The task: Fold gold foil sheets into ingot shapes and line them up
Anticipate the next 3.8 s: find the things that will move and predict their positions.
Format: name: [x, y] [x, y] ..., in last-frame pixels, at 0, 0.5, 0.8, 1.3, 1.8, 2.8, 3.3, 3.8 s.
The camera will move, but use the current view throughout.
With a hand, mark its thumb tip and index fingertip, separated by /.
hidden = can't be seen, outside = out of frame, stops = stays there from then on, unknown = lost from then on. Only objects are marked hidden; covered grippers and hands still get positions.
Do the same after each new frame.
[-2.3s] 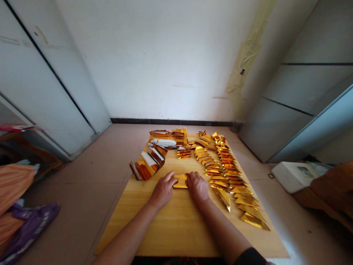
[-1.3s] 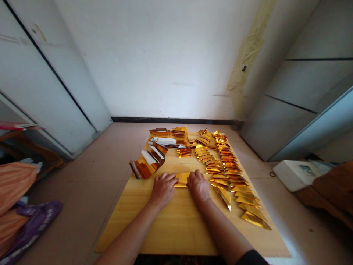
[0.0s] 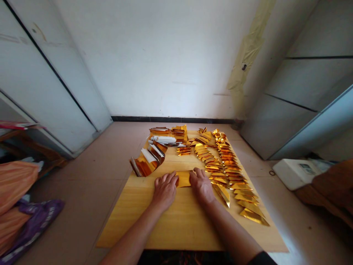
left hand: [173, 185]/[179, 177] [173, 185]/[179, 177] [171, 185]/[178, 177] [177, 184]/[180, 178] [176, 181]/[178, 180] [175, 174]/[175, 175] [180, 176]/[180, 180] [179, 182]/[182, 179]
right hand: [191, 178]/[189, 177] [184, 191]/[183, 192] [191, 190]/[190, 192] [188, 186]/[188, 185] [189, 180]/[188, 183] [189, 172]/[190, 175] [189, 175]/[189, 176] [187, 181]/[185, 180]

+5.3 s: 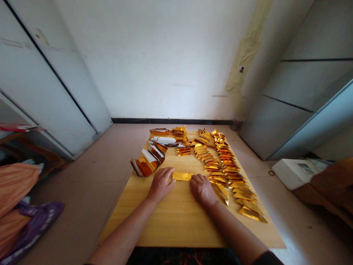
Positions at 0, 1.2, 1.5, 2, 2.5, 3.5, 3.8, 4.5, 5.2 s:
left hand: [171, 179]/[175, 171] [173, 180]/[176, 181] [174, 180]/[176, 181] [176, 175]/[178, 176] [175, 176]/[178, 176] [179, 177]/[180, 180] [181, 178]/[183, 177] [173, 182]/[179, 179] [174, 183]/[179, 180]
right hand: [191, 183]/[191, 186] [189, 182]/[189, 184] [189, 181]/[188, 182] [190, 176]/[192, 180] [191, 176]/[192, 178] [194, 173]/[193, 174] [187, 176]/[186, 178] [189, 178]/[188, 181] [184, 178]/[188, 174]

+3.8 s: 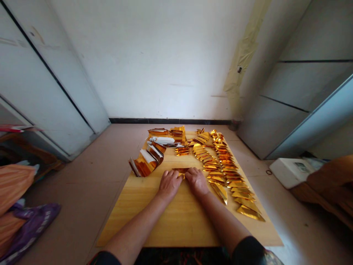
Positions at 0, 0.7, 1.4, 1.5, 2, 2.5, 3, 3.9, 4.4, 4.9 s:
gold foil sheet with white backing: [183, 173] [181, 173] [180, 173] [181, 174] [182, 173] [182, 173] [181, 174] [180, 177] [182, 177] [182, 181]
left hand: [180, 178]/[182, 177] [173, 182]/[178, 179] [173, 183]/[178, 180] [173, 183]/[178, 179] [171, 185]/[177, 181] [170, 184]/[175, 181] [174, 178]/[175, 177] [172, 181]/[173, 179] [171, 181]/[174, 175] [169, 181]/[173, 182]
right hand: [186, 176]/[186, 178] [188, 178]/[187, 181] [183, 178]/[187, 174] [186, 178]/[188, 175] [196, 177]/[193, 176] [194, 173]/[191, 168] [192, 175]/[190, 174] [190, 181]/[188, 179] [188, 182]/[188, 179] [193, 186]/[189, 187]

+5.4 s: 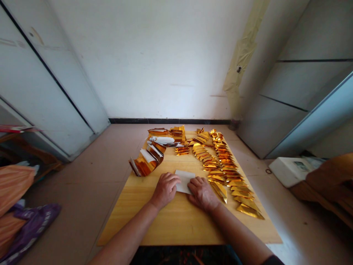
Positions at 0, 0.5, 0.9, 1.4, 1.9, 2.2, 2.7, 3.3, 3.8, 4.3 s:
left hand: [174, 184]/[181, 183] [175, 195]/[180, 187] [183, 193]/[185, 183] [179, 191]/[183, 184] [183, 193]/[186, 184] [183, 194]/[185, 186] [177, 191]/[185, 184] [178, 191]/[183, 189] [183, 193]/[184, 190] [182, 192]/[184, 190]
right hand: [188, 195]/[189, 190] [185, 199]/[189, 190] [188, 189]/[189, 190] [189, 179]/[188, 172] [190, 176]/[187, 172] [186, 181]/[183, 181] [185, 184]/[183, 183] [191, 198]/[188, 191] [189, 193]/[188, 193] [190, 186]/[190, 189]

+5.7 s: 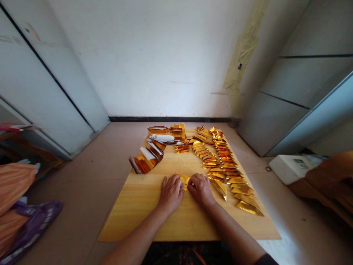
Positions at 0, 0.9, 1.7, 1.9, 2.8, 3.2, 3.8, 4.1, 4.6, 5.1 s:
right hand: [190, 183]/[190, 186] [195, 184]/[189, 185] [186, 190]/[184, 190] [187, 188]/[186, 190] [186, 193]/[185, 190] [188, 192]/[185, 189] [187, 186]/[187, 187] [188, 185]/[187, 187] [188, 188]/[187, 189] [186, 181]/[186, 183]

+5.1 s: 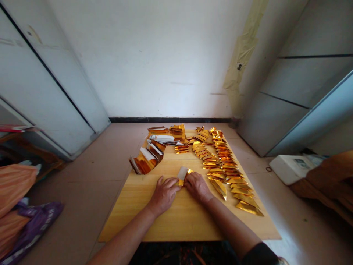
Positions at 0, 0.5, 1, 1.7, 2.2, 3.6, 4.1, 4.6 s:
left hand: [173, 191]/[182, 189] [174, 192]/[181, 189] [174, 191]/[182, 189] [176, 192]/[183, 187] [178, 190]/[185, 189] [175, 180]/[178, 180] stops
right hand: [186, 181]/[186, 184] [186, 183]/[185, 185] [187, 182]/[187, 185] [188, 182]/[188, 184] [188, 180]/[187, 183] [182, 188]/[181, 190] [183, 185]/[182, 189] [185, 187]/[184, 187]

